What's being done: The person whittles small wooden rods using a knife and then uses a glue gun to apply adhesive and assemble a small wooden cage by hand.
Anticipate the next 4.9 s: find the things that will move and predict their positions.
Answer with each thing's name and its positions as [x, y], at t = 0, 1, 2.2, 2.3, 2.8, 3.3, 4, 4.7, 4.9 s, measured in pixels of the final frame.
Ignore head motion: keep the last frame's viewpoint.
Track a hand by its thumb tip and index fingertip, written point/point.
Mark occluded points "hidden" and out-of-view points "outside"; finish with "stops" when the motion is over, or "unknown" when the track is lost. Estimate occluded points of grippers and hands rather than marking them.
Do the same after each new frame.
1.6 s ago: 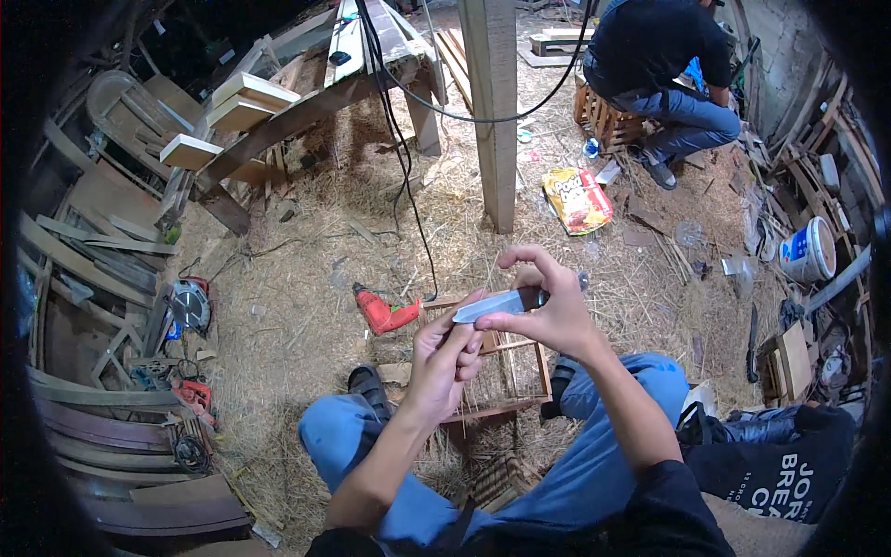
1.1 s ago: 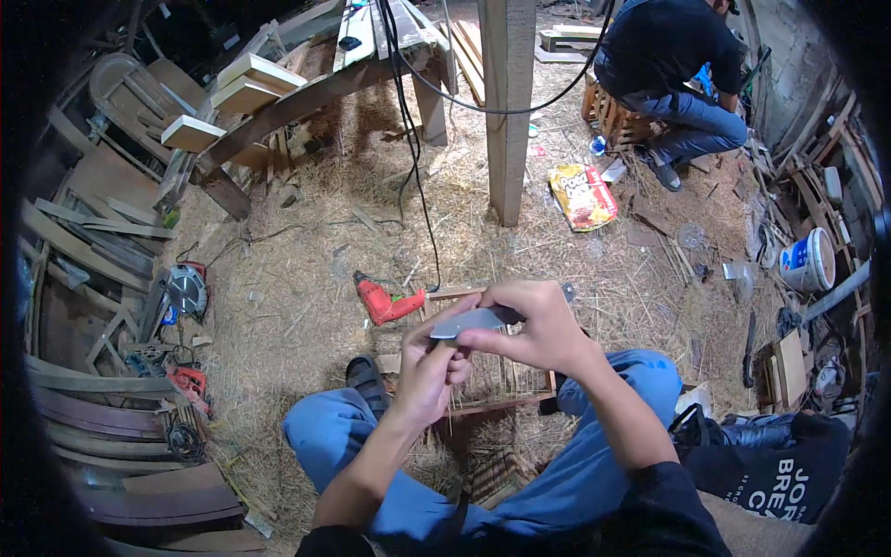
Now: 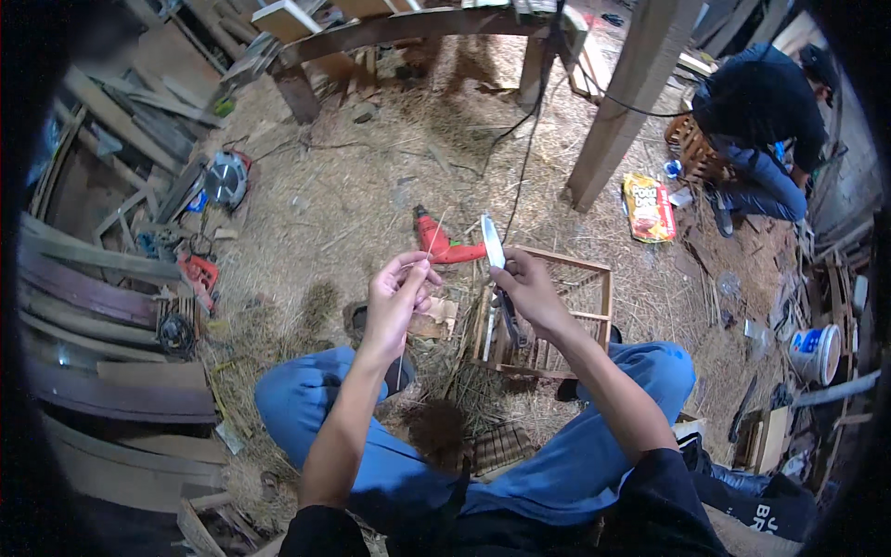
knife with dark handle: [501, 278] hidden [429, 323] stops
thin wooden rod: [422, 273] [489, 303] [521, 333] [523, 328] [521, 326] stops
left hand: [422, 264]/[427, 255] [492, 305]/[491, 296] [509, 318]/[514, 300] [508, 316]/[514, 299] [514, 306]/[513, 301] [516, 307]/[515, 303] [516, 309]/[514, 306] [507, 308]/[507, 305] [509, 306]/[508, 304]
right hand: [489, 270]/[487, 259] [499, 287]/[496, 283] [523, 339]/[529, 340] [525, 338]/[530, 339] [521, 335]/[527, 335] stops

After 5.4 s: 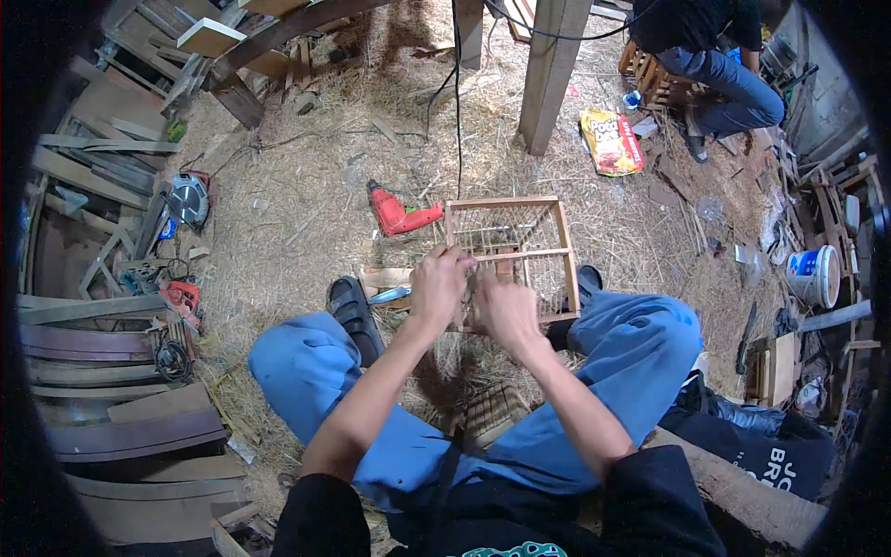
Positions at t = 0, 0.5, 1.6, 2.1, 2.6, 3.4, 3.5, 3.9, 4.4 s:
thin wooden rod: [476, 280] [475, 282] [516, 284] [544, 238] [453, 227] [345, 219] [356, 222] hidden hidden
small wooden cage: [510, 265] [507, 266] [504, 255] [475, 240] [351, 276] [268, 237] [271, 227] [294, 201] [299, 205]
left hand: [463, 260]/[462, 260] [467, 263]/[465, 263] [462, 244]/[451, 240] [404, 215]/[411, 204] [299, 259]/[288, 229] [293, 243]/[272, 219] [296, 222]/[278, 201] [329, 175]/[320, 161] [342, 178]/[321, 148]
right hand: [480, 288]/[487, 288] [485, 290]/[491, 292] [525, 267]/[529, 267] [540, 235]/[541, 240] [420, 200]/[428, 204] [347, 223]/[346, 219] [349, 218]/[347, 212] [380, 173]/[377, 165] [394, 165]/[394, 155]

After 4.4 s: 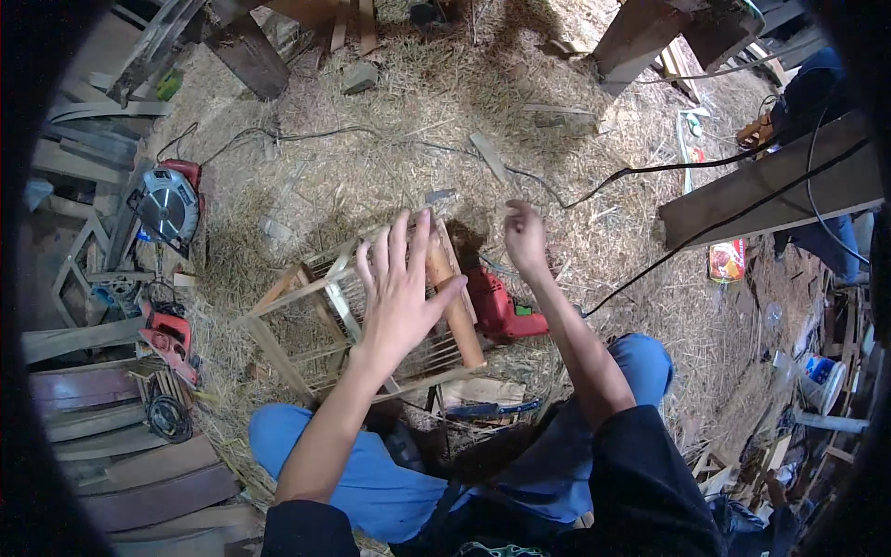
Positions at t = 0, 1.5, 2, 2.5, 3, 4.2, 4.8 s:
small wooden cage: [369, 312] [344, 315] [355, 310] stops
red corded power drill: [498, 309] [490, 339] [530, 312] [518, 299] [505, 293] [501, 298] [501, 302]
left hand: [455, 282]/[420, 216] [439, 342]/[402, 282] [436, 303]/[419, 280] [436, 304]/[422, 284] [434, 308]/[423, 286] [432, 310]/[423, 283] unknown
right hand: [504, 227]/[504, 211] [511, 368]/[502, 320] [542, 348]/[536, 312] [532, 333]/[526, 302] [521, 332]/[517, 294] [500, 307]/[497, 278] [498, 313]/[495, 285]

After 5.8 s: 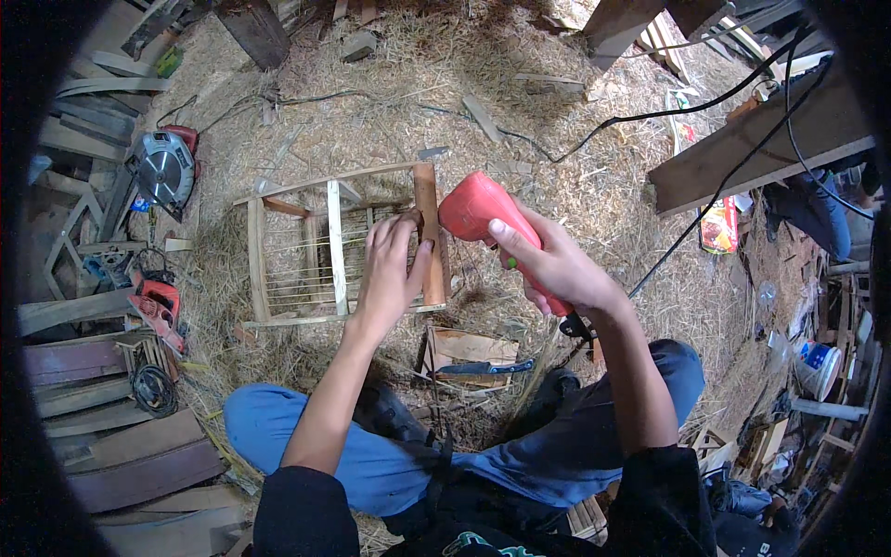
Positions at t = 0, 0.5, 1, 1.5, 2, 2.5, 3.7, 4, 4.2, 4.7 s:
right hand: [492, 224]/[488, 215] [494, 228]/[487, 217] [493, 231]/[491, 215] [486, 234]/[485, 218] [493, 217]/[490, 223] [509, 213]/[500, 213] [506, 210]/[493, 210] [502, 210]/[488, 214] [501, 210]/[487, 215] [509, 205]/[493, 211]

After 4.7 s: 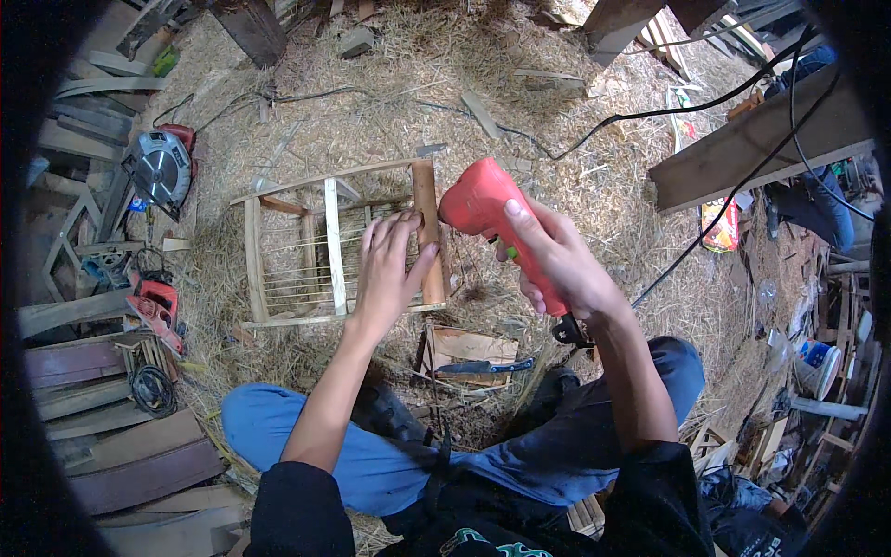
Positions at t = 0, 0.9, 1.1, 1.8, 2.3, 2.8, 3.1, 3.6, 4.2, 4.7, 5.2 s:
right hand: [508, 204]/[493, 210] [506, 208]/[492, 212] [501, 208]/[488, 211] [499, 210]/[487, 209] [485, 220]/[489, 216] [482, 228]/[499, 206] [480, 232]/[502, 206] [482, 236]/[503, 207] [484, 247]/[505, 202] [486, 248]/[507, 202] [487, 256]/[509, 201]

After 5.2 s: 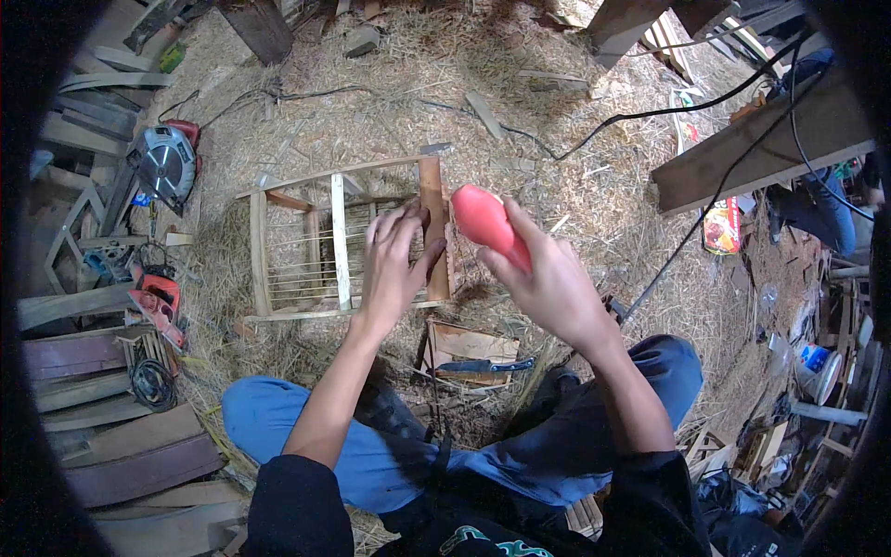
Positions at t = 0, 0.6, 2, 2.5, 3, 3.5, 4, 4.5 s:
red corded power drill: [490, 226] [510, 209] [497, 214] [495, 215] [503, 213] [501, 213] [497, 216] [491, 218]
right hand: [491, 254]/[513, 200] [513, 223]/[516, 204] [500, 216]/[506, 200] [501, 215]/[502, 201] [513, 208]/[506, 198] [511, 209]/[504, 202] [505, 212]/[501, 205] [493, 216]/[490, 213]

